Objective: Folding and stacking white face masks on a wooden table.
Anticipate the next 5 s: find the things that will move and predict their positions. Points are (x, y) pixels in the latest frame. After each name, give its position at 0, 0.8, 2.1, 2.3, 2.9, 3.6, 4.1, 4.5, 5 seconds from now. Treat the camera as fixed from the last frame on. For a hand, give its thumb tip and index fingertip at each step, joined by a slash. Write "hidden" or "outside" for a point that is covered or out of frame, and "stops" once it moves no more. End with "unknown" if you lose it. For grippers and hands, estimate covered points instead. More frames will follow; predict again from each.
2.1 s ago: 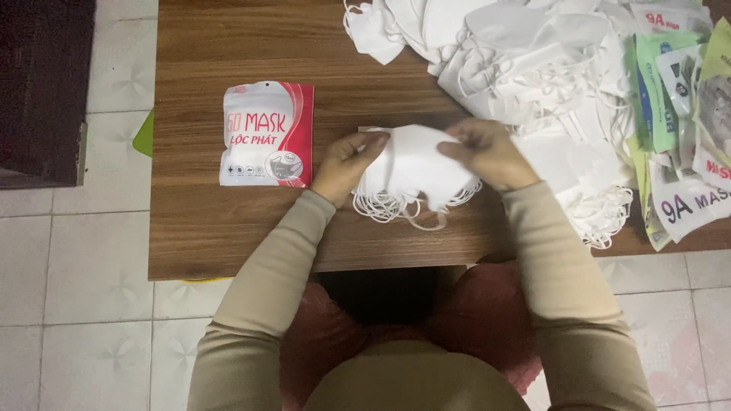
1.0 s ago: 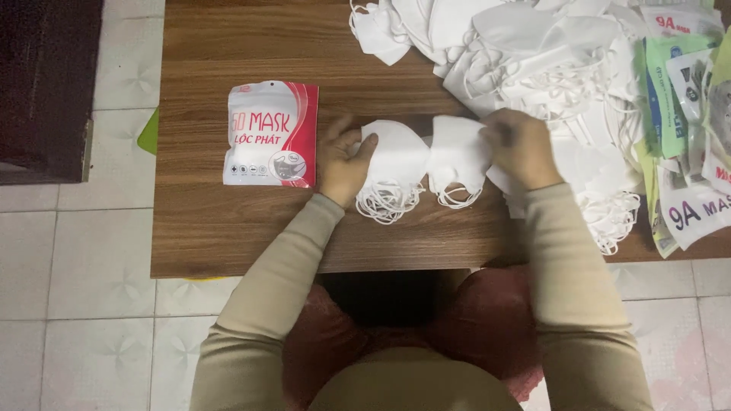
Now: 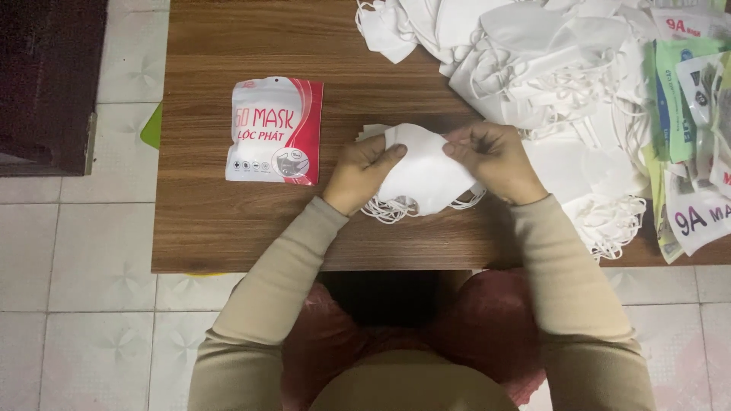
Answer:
bunch of folded white masks: (386, 154) (395, 153) (378, 154) (376, 156) (384, 154) (379, 134) (375, 136) (376, 138) (378, 149)
white face mask: (423, 168) (395, 150) hidden hidden hidden hidden hidden hidden hidden
white face mask: hidden (459, 160) (436, 152) (417, 155) (384, 151) hidden hidden hidden hidden
white face mask: hidden hidden hidden hidden (445, 138) (377, 126) (374, 129) (375, 134) hidden
white face mask: hidden hidden hidden hidden hidden (454, 149) (452, 149) (453, 156) (435, 163)
left hand: (401, 147)/(405, 144) (374, 128)/(373, 124) (373, 127)/(374, 126) (375, 125)/(382, 127) (369, 124)/(377, 127) (337, 109)/(341, 106) (335, 111)/(328, 97) (341, 120)/(319, 85) (372, 127)/(377, 118)
right hand: (445, 151)/(448, 143) (469, 145)/(467, 129) (468, 124)/(468, 119) (448, 133)/(451, 128) (474, 119)/(473, 116) (464, 142)/(469, 124) (458, 154)/(462, 144) (457, 156)/(464, 143) (438, 162)/(449, 124)

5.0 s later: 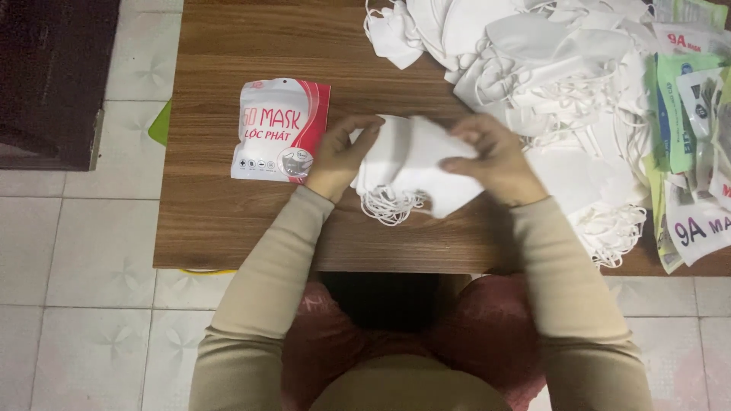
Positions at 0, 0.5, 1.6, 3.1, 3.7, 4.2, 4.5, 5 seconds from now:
bunch of folded white masks: (382, 151) (358, 123) (363, 131) (367, 129) (369, 141) (377, 145) (395, 153) (393, 148)
stack of white masks with ear loops: (391, 200) (400, 174) (452, 189) stops
white face mask: (437, 166) (358, 120) (363, 126) hidden hidden hidden hidden hidden
white face mask: hidden hidden hidden (434, 153) (458, 140) (419, 138) (408, 141) (421, 141)
left hand: (376, 129)/(381, 121) (331, 112)/(291, 64) (339, 118)/(335, 104) (341, 120)/(341, 104) (354, 123)/(353, 114) (385, 141)/(366, 102) (383, 147)/(387, 113) (375, 129)/(376, 110)
right hand: (440, 165)/(451, 127) (409, 155)/(415, 134) (451, 160)/(464, 130) (445, 162)/(456, 139) (483, 126)/(490, 123) (449, 129)/(457, 128) (432, 136)/(441, 135) (451, 124)/(460, 120)

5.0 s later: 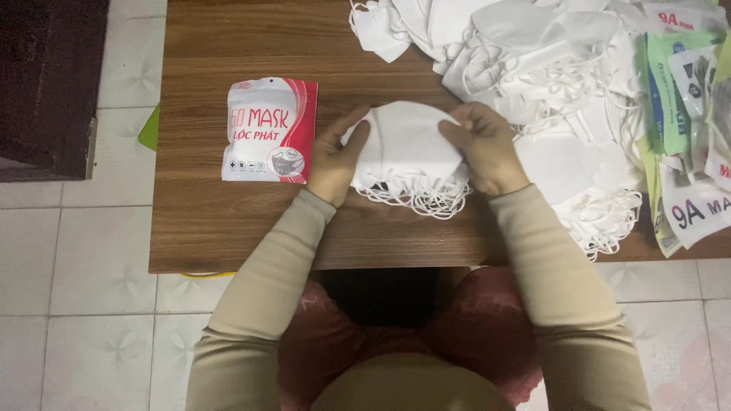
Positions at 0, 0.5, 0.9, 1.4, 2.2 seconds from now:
bunch of folded white masks: (385, 146) (384, 138) (368, 135) (368, 138) (374, 140)
white face mask: (412, 138) (384, 135) (368, 130) (368, 133) hidden
white face mask: hidden hidden (435, 146) (448, 120) (444, 108)
left hand: (366, 128)/(366, 108) (362, 130)/(359, 103) (341, 122)/(343, 105) (351, 123)/(353, 110) (357, 128)/(354, 105)
right hand: (443, 120)/(451, 116) (444, 128)/(458, 113) (452, 149)/(458, 130) (463, 129)/(471, 113) (470, 104)/(471, 98)

